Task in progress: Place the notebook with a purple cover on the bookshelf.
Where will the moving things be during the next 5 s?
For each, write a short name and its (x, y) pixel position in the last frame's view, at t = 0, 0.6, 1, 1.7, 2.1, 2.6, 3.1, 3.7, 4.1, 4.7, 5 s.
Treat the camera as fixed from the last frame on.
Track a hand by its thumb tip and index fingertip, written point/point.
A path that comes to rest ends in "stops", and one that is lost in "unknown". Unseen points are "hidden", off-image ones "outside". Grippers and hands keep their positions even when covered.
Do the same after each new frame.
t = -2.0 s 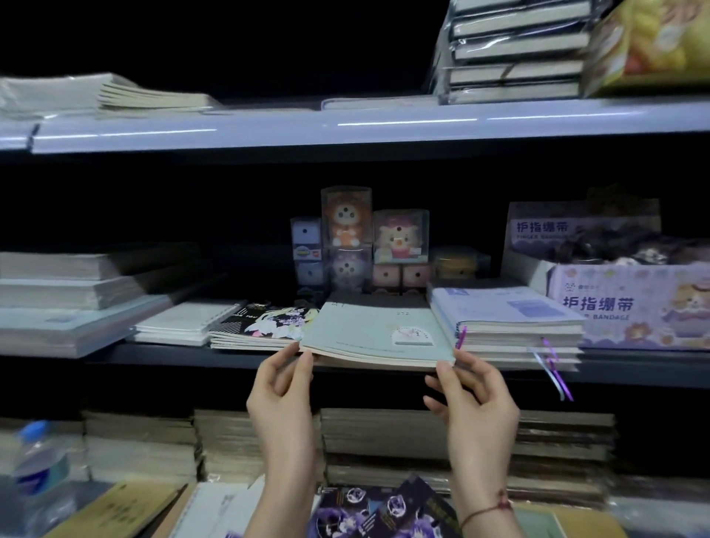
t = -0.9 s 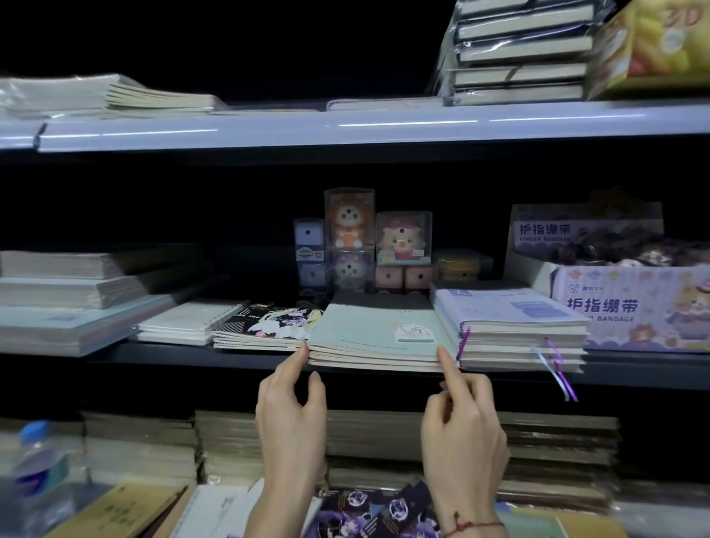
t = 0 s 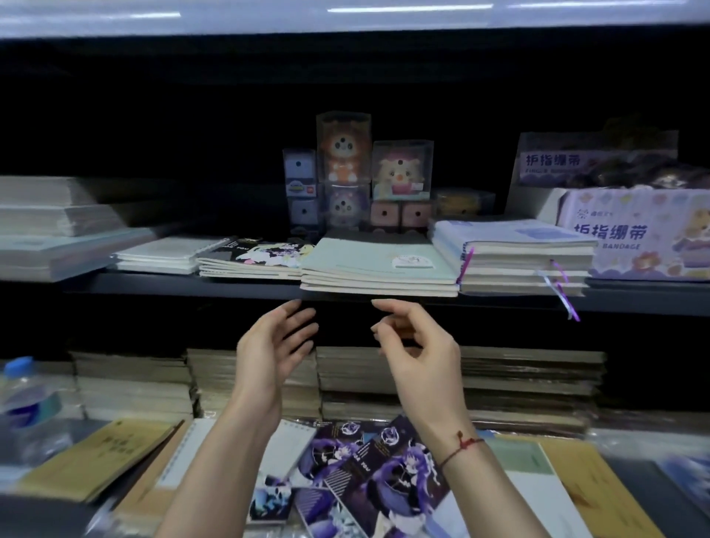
purple anime-cover notebook: (397, 479) (397, 479) (397, 479) (397, 479) (400, 483) (402, 484) (409, 490) (405, 446) (403, 401) (347, 286) (350, 270)
left hand: (285, 312)/(302, 300) (284, 405)/(306, 411) (288, 425)/(308, 430) (323, 436)/(331, 442) (350, 453)/(347, 459) (353, 475)/(337, 455) (363, 454)/(370, 466) (347, 436)/(360, 426) (342, 405)/(358, 408) (276, 301)/(295, 299) (275, 280)/(299, 279)
right hand: (380, 324)/(371, 304) (407, 413)/(392, 408) (428, 476)/(424, 465) (439, 483)/(436, 467) (436, 486)/(437, 470) (440, 487)/(439, 469) (454, 486)/(452, 469) (442, 459)/(442, 453) (450, 414)/(448, 414) (423, 331)/(410, 339) (416, 322)/(399, 335)

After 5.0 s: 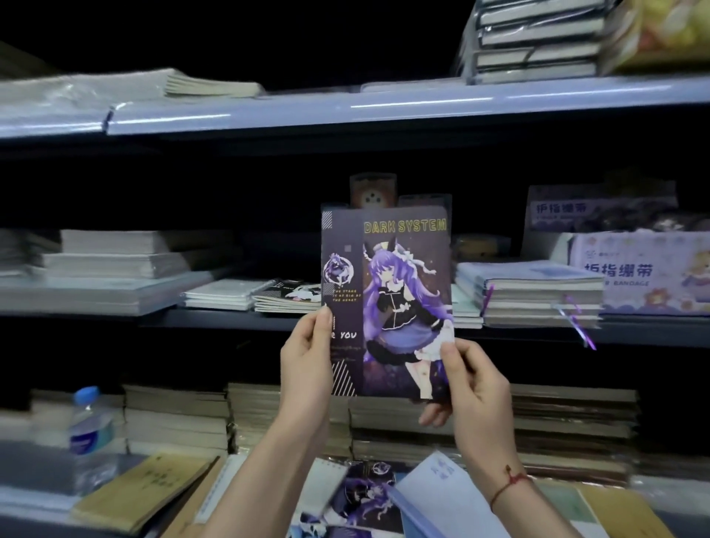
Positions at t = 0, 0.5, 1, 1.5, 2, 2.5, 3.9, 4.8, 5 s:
purple anime-cover notebook: (387, 303) (382, 282) (330, 282) (285, 293) (285, 293) (291, 293) (299, 291) stops
left hand: (326, 311)/(345, 311) (330, 334)/(342, 313) (275, 312)/(275, 290) (227, 302)/(248, 296) (238, 306)/(232, 287) (270, 332)/(265, 295) (285, 335)/(274, 294) (296, 393)/(303, 374) (313, 420)/(323, 403)
right hand: (447, 346)/(433, 358) (436, 321)/(418, 330) (364, 308)/(384, 273) (319, 319)/(330, 291) (326, 316)/(316, 304) (309, 335)/(311, 296) (313, 344)/(325, 289) (347, 416)/(336, 397) (377, 445)/(367, 427)

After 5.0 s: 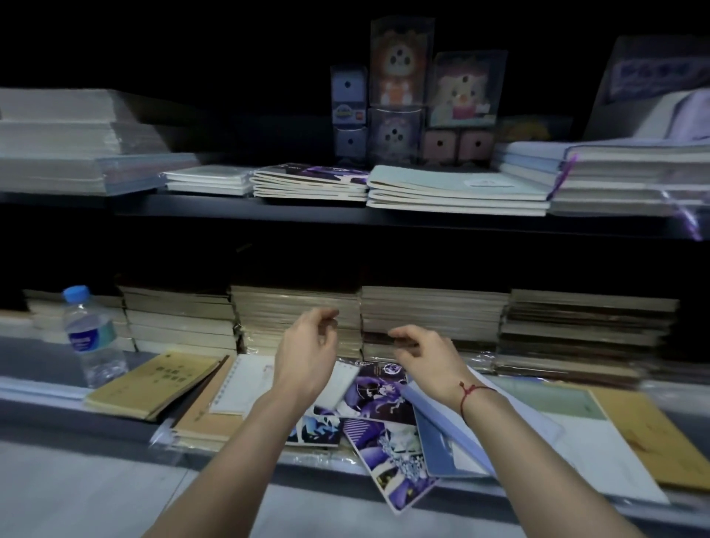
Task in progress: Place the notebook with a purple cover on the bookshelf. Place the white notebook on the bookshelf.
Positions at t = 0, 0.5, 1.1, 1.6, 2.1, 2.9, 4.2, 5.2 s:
white notebook with lavender spine: (472, 422) (472, 422) (506, 425) (507, 420) (506, 419) (496, 409) (502, 371) (491, 378)
left hand: (329, 322)/(338, 306) (367, 407)/(363, 393) (416, 406)/(419, 397) (432, 402)/(433, 411) (434, 402)/(435, 406) (477, 432)/(460, 416) (437, 403)/(436, 378) (417, 379)/(420, 379)
right hand: (398, 349)/(385, 331) (476, 417)/(462, 398) (523, 434)/(509, 408) (528, 431)/(532, 404) (529, 429)/(531, 407) (511, 426)/(511, 415) (501, 410)/(492, 396) (489, 408)/(487, 386)

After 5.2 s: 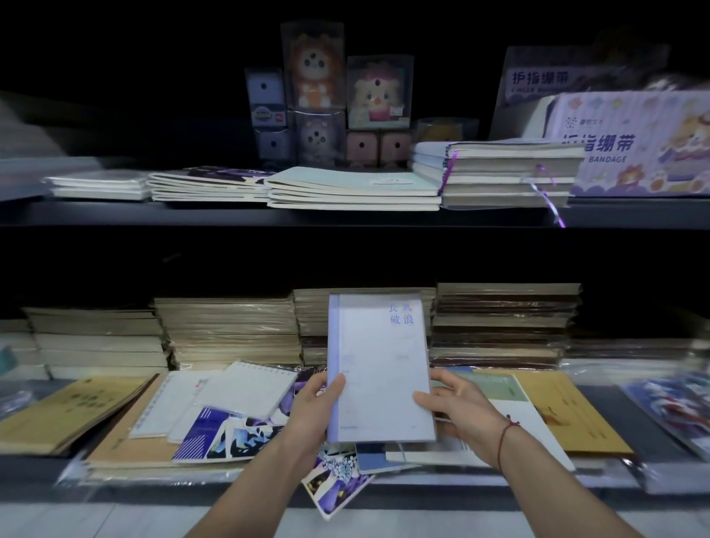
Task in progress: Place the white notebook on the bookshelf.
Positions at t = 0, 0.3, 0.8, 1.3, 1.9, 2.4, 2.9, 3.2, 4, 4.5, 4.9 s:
white notebook with lavender spine: (379, 367) (376, 367) (384, 360) (409, 326) (367, 237) (338, 157) (386, 111) (403, 128) (502, 132) (503, 136) (502, 138)
left hand: (344, 377)/(349, 377) (341, 378)/(346, 378) (347, 376)/(351, 372) (357, 346)/(356, 337) (298, 236)/(304, 235) (257, 152)/(282, 152) (311, 165)/(302, 122) (333, 178)/(322, 125) (481, 117)/(448, 108) (469, 126)/(443, 119) (464, 129)/(445, 130)
right hand: (412, 398)/(411, 377) (412, 401)/(411, 381) (416, 410)/(417, 384) (425, 375)/(428, 345) (408, 282)/(409, 263) (388, 197)/(372, 210) (448, 153)/(413, 172) (466, 151)/(433, 166) (608, 113)/(566, 115) (598, 130)/(597, 126) (593, 136)/(590, 132)

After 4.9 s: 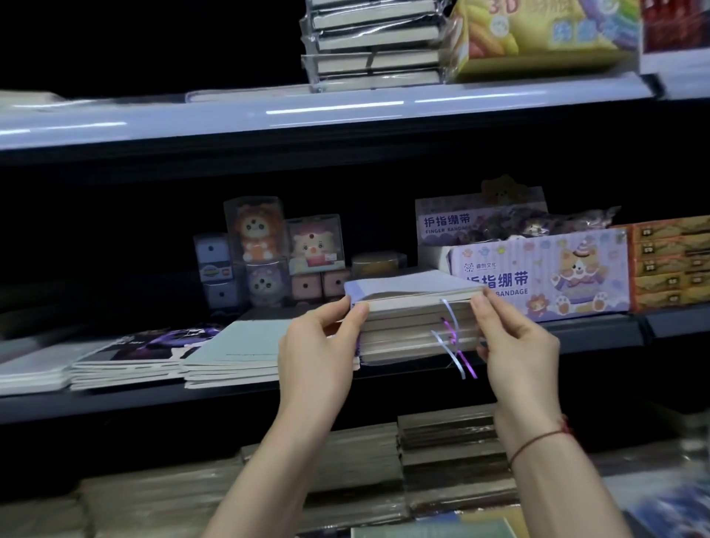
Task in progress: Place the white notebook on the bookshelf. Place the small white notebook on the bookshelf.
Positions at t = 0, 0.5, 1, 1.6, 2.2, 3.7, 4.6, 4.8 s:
white notebook with lavender spine: (413, 287) (412, 284) (411, 285) (412, 258) stops
left hand: (363, 300)/(353, 294) (358, 301)/(351, 295) (358, 311)/(357, 297) (318, 427)/(327, 405) (238, 534)/(251, 511) outside outside outside
right hand: (478, 292)/(480, 284) (475, 301)/(479, 288) (480, 306)/(484, 283) (351, 365)/(345, 348) (327, 513)/(319, 496) outside outside outside

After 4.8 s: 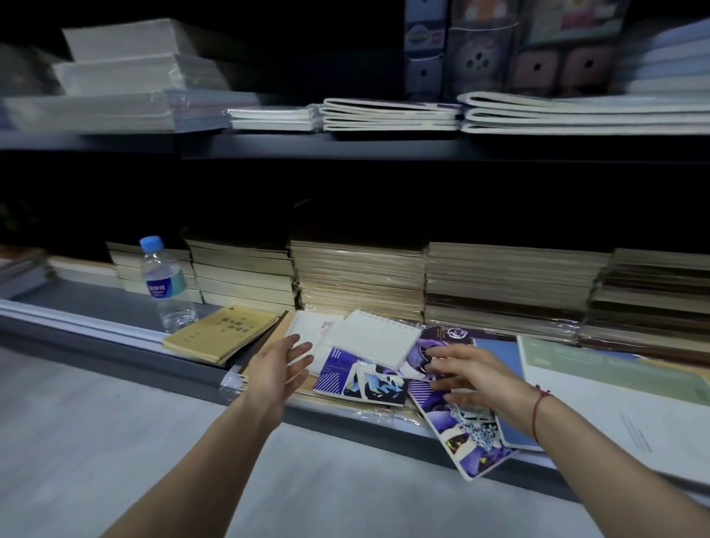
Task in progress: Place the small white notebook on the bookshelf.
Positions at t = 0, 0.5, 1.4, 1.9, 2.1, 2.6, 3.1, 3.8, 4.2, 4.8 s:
small white spiral notebook: (375, 338) (375, 338) (376, 336) (400, 321) (427, 324) (502, 305) (523, 308) (555, 295) (553, 288) (529, 267)
left hand: (291, 340)/(301, 336) (321, 324)/(321, 319) (335, 326)/(329, 323) (355, 328)/(345, 310) (377, 320)/(367, 298) (491, 282)/(461, 293) (476, 292)/(495, 301) (500, 273)/(512, 272) (500, 268)/(511, 263) (473, 254)/(484, 250)
right hand: (433, 364)/(425, 356) (431, 339)/(428, 323) (427, 332)/(419, 320) (446, 331)/(448, 319) (449, 321)/(448, 313) (512, 298)/(513, 276) (522, 356)/(486, 287) (576, 300)/(559, 285) (572, 292)/(556, 277) (547, 282)/(535, 265)

